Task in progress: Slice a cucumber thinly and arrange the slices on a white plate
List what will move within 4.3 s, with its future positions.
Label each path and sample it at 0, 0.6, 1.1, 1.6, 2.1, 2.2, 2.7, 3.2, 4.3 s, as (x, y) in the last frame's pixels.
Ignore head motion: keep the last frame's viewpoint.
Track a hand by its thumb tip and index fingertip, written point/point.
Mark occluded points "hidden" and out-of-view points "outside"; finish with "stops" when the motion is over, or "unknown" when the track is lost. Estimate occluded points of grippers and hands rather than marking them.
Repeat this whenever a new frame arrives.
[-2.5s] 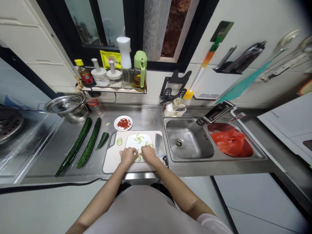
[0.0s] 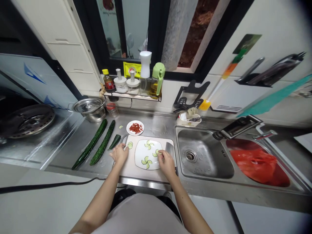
thin cucumber slice: (130, 146) (129, 146) (136, 144) (145, 143) (148, 141) (148, 141) (146, 136) (146, 137) (144, 139)
right hand: (160, 154)/(158, 152) (160, 155)/(157, 153) (158, 150)/(156, 149) (149, 143)/(146, 141) (151, 141)/(149, 142) (151, 141)/(148, 141) (150, 141)/(146, 139) (148, 140)/(147, 142) (147, 143)/(145, 144)

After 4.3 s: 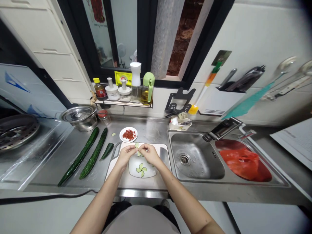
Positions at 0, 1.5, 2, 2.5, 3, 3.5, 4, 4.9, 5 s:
thin cucumber slice: (137, 146) (135, 155) (135, 155) (135, 154) (134, 155) (134, 159) stops
left hand: (139, 149)/(138, 148) (133, 157)/(134, 155) (134, 157)/(134, 155) (134, 157)/(134, 155) (134, 157)/(134, 155) (129, 154)/(129, 151) (118, 154)/(117, 152) (122, 152)/(123, 151) (124, 150)/(123, 149)
right hand: (140, 149)/(139, 151) (136, 160)/(135, 159) (136, 161)/(136, 159) (136, 161)/(135, 159) (136, 160)/(135, 159) (138, 157)/(137, 155) (156, 161)/(154, 160) stops

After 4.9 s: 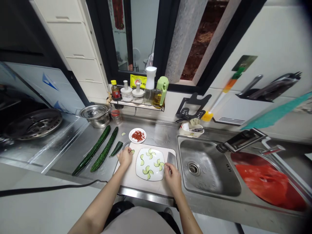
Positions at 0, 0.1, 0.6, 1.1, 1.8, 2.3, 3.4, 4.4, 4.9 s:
thin cucumber slice: (133, 151) (133, 151) (147, 149) (150, 152) (149, 150) (148, 148) (144, 149) (141, 158) (141, 159)
left hand: (131, 152)/(131, 151) (132, 151)/(132, 150) (147, 153)/(145, 147) (147, 149)/(145, 144) (149, 152)/(148, 144) (150, 151)/(146, 140) (146, 151)/(144, 146) (138, 159)/(138, 160) (140, 159)/(140, 160)
right hand: (166, 166)/(164, 165) (165, 166)/(164, 164) (155, 153)/(153, 151) (154, 151)/(152, 152) (153, 154)/(150, 152) (152, 152)/(150, 154) (148, 151)/(148, 153) (144, 157)/(143, 158) (143, 157)/(143, 157)

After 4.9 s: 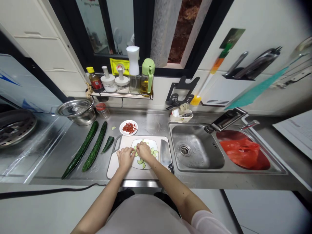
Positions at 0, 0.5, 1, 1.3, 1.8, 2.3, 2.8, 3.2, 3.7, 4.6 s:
left hand: (134, 151)/(133, 151) (134, 151)/(134, 152) (134, 150)/(134, 152) (134, 150)/(134, 153) (135, 151)/(136, 152) (135, 151)/(136, 152) (135, 150)/(136, 152) (135, 150)/(135, 152) (135, 151)/(136, 152) (142, 160)/(140, 160)
right hand: (137, 148)/(137, 148) (137, 148)/(137, 148) (137, 148)/(137, 149) (139, 148)/(137, 149) (139, 149)/(138, 149) (139, 149)/(138, 149) (139, 151)/(138, 150) (138, 152)/(137, 151) (152, 147)/(150, 146) (146, 161)/(144, 163)

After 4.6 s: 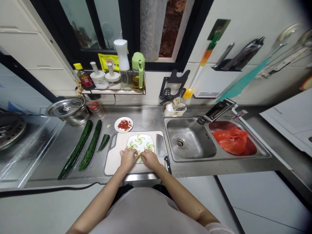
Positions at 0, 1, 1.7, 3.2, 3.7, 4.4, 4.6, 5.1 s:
small red chili piece: hidden hidden hidden hidden (127, 120) (129, 118) (134, 123) (140, 136)
left hand: (138, 154)/(137, 155) (138, 155)/(137, 156) (139, 154)/(138, 156) (134, 153)/(135, 152) (128, 153)/(129, 151) (129, 152)/(130, 151) (129, 151)/(130, 150) (135, 139)/(135, 138)
right hand: (142, 155)/(141, 157) (142, 157)/(142, 159) (141, 157)/(141, 158) (133, 119)/(132, 120) (128, 120)/(127, 120) (129, 118)/(128, 120) (134, 123)/(135, 124) (142, 136)/(142, 138)

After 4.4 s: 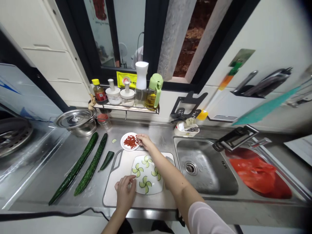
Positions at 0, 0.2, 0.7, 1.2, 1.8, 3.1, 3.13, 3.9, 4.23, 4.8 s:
small red chili piece: (136, 136) (142, 143) (147, 158) (146, 160) stops
left hand: (134, 180)/(135, 177) (134, 179)/(135, 176) (142, 162)/(142, 160) (144, 161)/(144, 160) (146, 161)/(145, 163) (145, 160)/(145, 161) (145, 160)/(145, 161) (140, 170)/(140, 168) (137, 173)/(137, 171) (133, 174)/(134, 171)
right hand: (136, 136)/(136, 138) (142, 143)/(142, 144) (149, 159)/(149, 160) (147, 161)/(147, 160) (149, 160)/(148, 161) (149, 160)/(148, 160) (149, 160)/(148, 160) (147, 146)/(145, 146) (141, 142)/(140, 143) (139, 142)/(138, 142)

